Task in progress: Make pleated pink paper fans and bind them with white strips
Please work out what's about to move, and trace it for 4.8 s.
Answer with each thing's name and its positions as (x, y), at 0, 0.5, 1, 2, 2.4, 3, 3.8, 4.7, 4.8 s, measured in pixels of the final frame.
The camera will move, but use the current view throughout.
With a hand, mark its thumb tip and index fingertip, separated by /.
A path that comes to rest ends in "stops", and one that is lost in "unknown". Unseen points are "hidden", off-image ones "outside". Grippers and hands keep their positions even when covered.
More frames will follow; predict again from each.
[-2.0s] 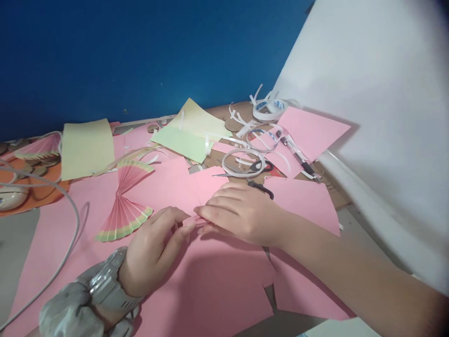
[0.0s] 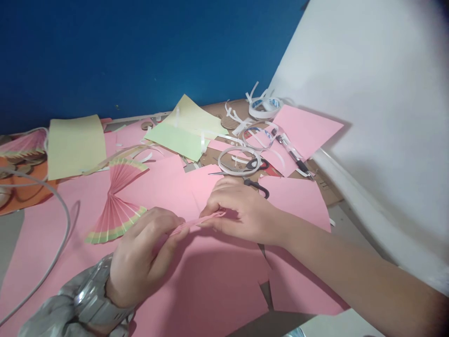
pleated pink paper fan with green edge: (199, 222) (191, 212) (190, 221) (189, 225) (189, 220) (190, 213) (183, 214) (186, 207) (186, 210)
left hand: (178, 228)/(183, 231) (178, 217)/(178, 223) (179, 227)/(176, 229) (186, 223)/(189, 230) (186, 220)/(189, 223) (169, 207)/(175, 224) (173, 208)/(174, 226) (178, 212)/(176, 224) (180, 214)/(178, 224)
right hand: (202, 225)/(207, 223) (203, 204)/(199, 207) (209, 214)/(213, 220) (201, 223)/(199, 230) (204, 218)/(208, 225) (201, 214)/(211, 216) (203, 201)/(212, 214) (205, 203)/(196, 199) (201, 210)/(191, 210)

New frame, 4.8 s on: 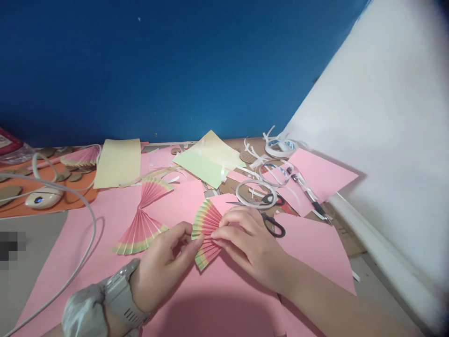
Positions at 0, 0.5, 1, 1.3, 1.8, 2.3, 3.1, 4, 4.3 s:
pleated pink paper fan with green edge: (208, 234) (210, 241) (212, 248) (214, 250) (215, 249) (216, 248) stops
left hand: (201, 237)/(197, 247) (208, 246)/(197, 261) (203, 244)/(203, 248) (203, 242)/(199, 255) (201, 242)/(198, 255) (201, 240)/(197, 252) (203, 242)/(202, 249) (199, 243)/(201, 254) (199, 243)/(202, 251)
right hand: (222, 237)/(213, 236) (218, 240)/(212, 240) (215, 243)/(214, 247) (216, 241)/(220, 249) (230, 237)/(233, 247) (244, 237)/(238, 241) (260, 233)/(248, 239) (250, 236)/(243, 245) (243, 234)/(246, 240)

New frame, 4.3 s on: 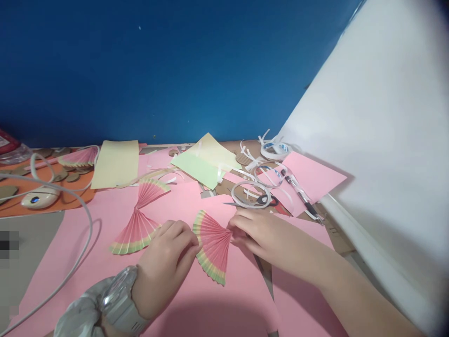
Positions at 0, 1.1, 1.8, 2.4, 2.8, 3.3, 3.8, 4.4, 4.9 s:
pleated pink paper fan with green edge: (213, 244) (199, 231) (198, 230) (197, 229) (194, 243) (197, 237) (195, 235) (199, 239) (201, 240)
left hand: (195, 242)/(198, 250) (203, 252)/(215, 246) (199, 253)/(210, 245) (200, 255)/(206, 252) (185, 233)/(184, 223) (181, 232)/(182, 220) (167, 232)/(164, 218) (182, 232)/(175, 248) (192, 245)/(192, 234)
right hand: (237, 233)/(240, 239) (215, 246)/(220, 247) (214, 244)/(219, 246) (215, 244)/(218, 246) (207, 248)/(208, 242) (210, 246)/(218, 234) (220, 232)/(220, 235) (228, 234)/(225, 239) (231, 234)/(228, 237)

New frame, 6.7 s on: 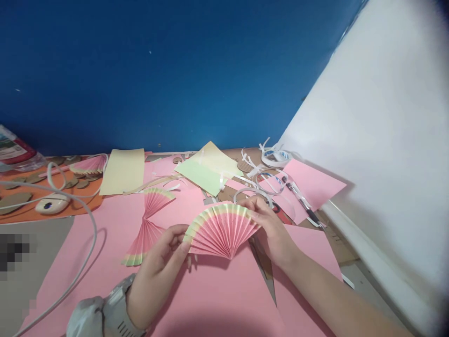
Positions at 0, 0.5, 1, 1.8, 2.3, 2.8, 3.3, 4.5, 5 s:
pleated pink paper fan with green edge: (223, 230) (215, 263) (212, 255) (257, 208) (249, 173) (256, 173) stops
pleated pink paper fan with green edge: (146, 223) (146, 223) (146, 223) (155, 223) (152, 237) (203, 276) (207, 266) (207, 269) (196, 257)
left hand: (192, 236)/(195, 230) (207, 255)/(210, 247) (204, 271)/(206, 273) (160, 217)/(151, 225) (165, 216)/(154, 229) (211, 257)/(212, 266) (210, 259)/(220, 261) (195, 231)/(193, 250) (186, 223)/(189, 236)
right hand: (247, 209)/(255, 217) (232, 230)/(225, 216) (213, 269)/(209, 265) (261, 189)/(266, 199) (255, 161)/(254, 158) (217, 255)/(205, 250) (213, 252)/(217, 240) (227, 254)/(231, 247) (221, 254)/(220, 248)

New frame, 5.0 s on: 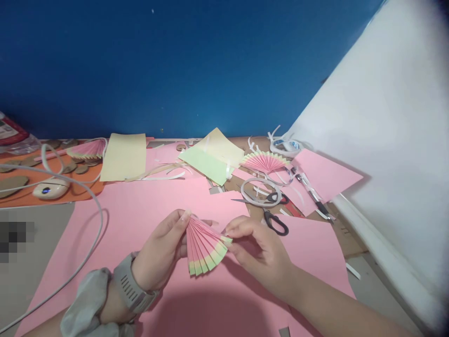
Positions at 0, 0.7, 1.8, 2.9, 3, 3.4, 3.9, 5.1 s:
pleated pink paper fan with green edge: (204, 246) (194, 246) (215, 240) (206, 245) (204, 245) (202, 255) (215, 271) (219, 236)
left hand: (193, 212)/(195, 225) (192, 216)/(190, 203) (215, 235)/(214, 214) (201, 226)/(208, 215) (200, 226)/(207, 216) (215, 239)/(221, 242) (234, 297)/(225, 245) (200, 235)/(209, 228)
right hand: (231, 244)/(230, 238) (216, 248)/(211, 243) (241, 214)/(235, 219) (221, 250)/(217, 235) (216, 259)/(210, 242) (237, 282)/(209, 253) (226, 247)/(225, 250) (227, 244)/(223, 217)

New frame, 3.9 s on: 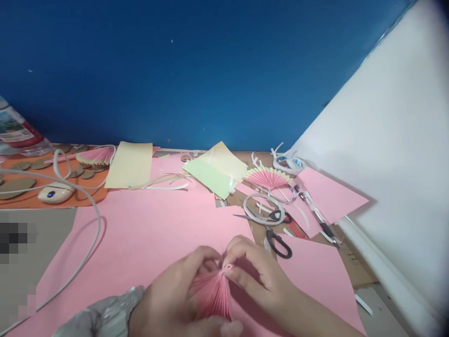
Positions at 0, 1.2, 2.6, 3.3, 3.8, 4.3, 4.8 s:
pleated pink paper fan with green edge: (215, 295) (221, 256) (227, 266) (227, 270) (223, 276) (224, 272) (223, 256)
left hand: (235, 328)/(226, 265) (201, 252)/(210, 245) (206, 274)/(204, 242) (197, 273)/(198, 256) (207, 292)/(216, 255) (210, 275)/(209, 262) (205, 255)/(198, 254)
right hand: (227, 267)/(226, 271) (229, 264)/(225, 235) (230, 277)/(214, 269) (236, 277)/(228, 269) (236, 284)/(230, 281) (235, 276)/(225, 276) (233, 262)/(228, 261)

